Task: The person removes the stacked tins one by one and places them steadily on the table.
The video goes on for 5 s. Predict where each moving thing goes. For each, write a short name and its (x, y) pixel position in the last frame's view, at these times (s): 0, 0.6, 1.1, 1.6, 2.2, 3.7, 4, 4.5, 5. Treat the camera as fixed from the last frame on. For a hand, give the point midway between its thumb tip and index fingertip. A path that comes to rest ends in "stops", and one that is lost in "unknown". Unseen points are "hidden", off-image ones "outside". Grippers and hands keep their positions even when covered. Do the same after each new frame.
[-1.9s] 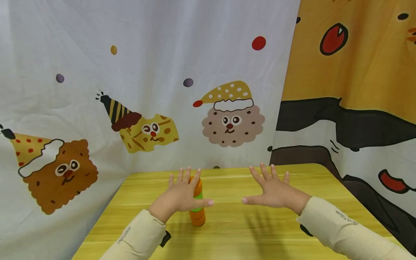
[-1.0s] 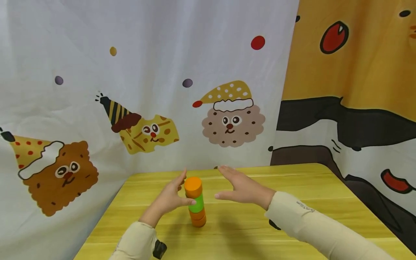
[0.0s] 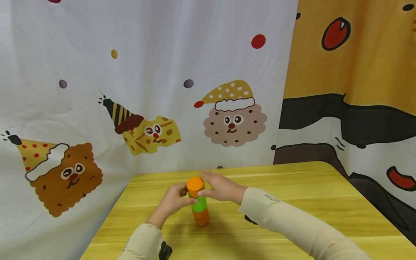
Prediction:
orange round tin: (196, 187) (196, 187) (196, 187) (201, 182) (214, 184) (224, 212) (224, 215) stops
right hand: (199, 184) (197, 186) (197, 186) (203, 181) (215, 183) (226, 211) (226, 214) stops

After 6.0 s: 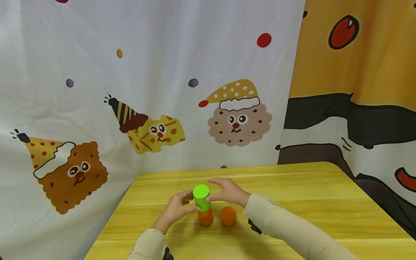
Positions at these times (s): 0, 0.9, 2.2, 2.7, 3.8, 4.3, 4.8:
green round tin: (202, 194) (201, 193) (203, 192) (211, 190) (237, 204) (243, 207) (245, 211)
right hand: (207, 190) (201, 194) (203, 191) (211, 190) (237, 204) (243, 206) (246, 211)

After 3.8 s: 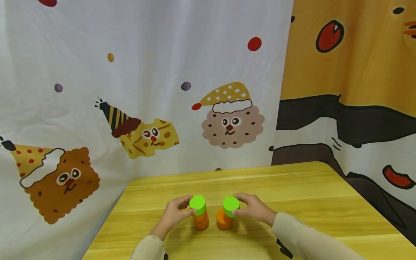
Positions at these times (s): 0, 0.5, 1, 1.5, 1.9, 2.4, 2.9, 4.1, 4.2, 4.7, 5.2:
green round tin: (231, 206) (238, 208) (240, 212) (242, 217) stops
left hand: (195, 204) (195, 203) (195, 203) (196, 204) (196, 204) (196, 203) (195, 204) (198, 212) stops
right hand: (231, 206) (238, 208) (241, 213) (243, 218) (242, 218) (242, 219) (243, 217) (202, 202) (201, 202) stops

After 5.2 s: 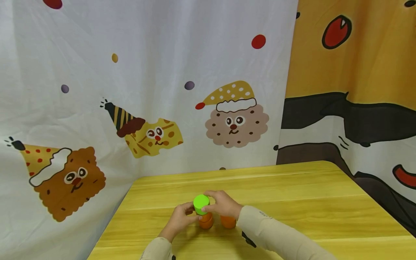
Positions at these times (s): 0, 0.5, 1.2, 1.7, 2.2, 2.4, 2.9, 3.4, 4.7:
green round tin: (202, 204) (202, 201) (218, 198) (230, 199) (241, 199) (246, 200) (257, 204) (263, 208) (263, 215)
right hand: (202, 202) (203, 200) (218, 198) (229, 199) (242, 201) (246, 202) (258, 206) (264, 209) (264, 217)

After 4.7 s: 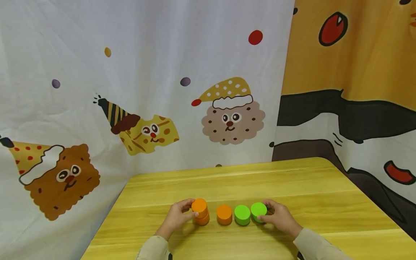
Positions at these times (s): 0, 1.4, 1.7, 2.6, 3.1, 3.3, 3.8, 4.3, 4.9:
orange round tin: (200, 208) (200, 208) (200, 208) (200, 208) (200, 208) (199, 209) (200, 207) (202, 203) (215, 200)
left hand: (198, 207) (197, 207) (199, 211) (202, 215) stops
right hand: (260, 213) (257, 196) (238, 194) (200, 209) (200, 209) (200, 209) (201, 208) (204, 205) (217, 202)

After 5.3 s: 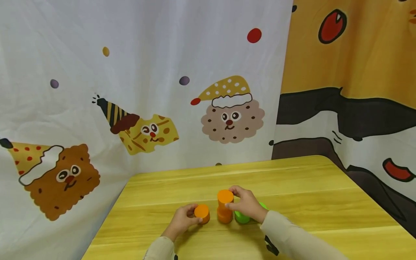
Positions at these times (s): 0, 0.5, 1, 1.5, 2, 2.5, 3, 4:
orange round tin: (226, 199) (233, 197) (244, 195) (258, 196) (269, 197) (276, 202) (276, 208) (276, 211)
right hand: (227, 199) (235, 198) (245, 198) (259, 197) (272, 197) (279, 203) (279, 209) (279, 212)

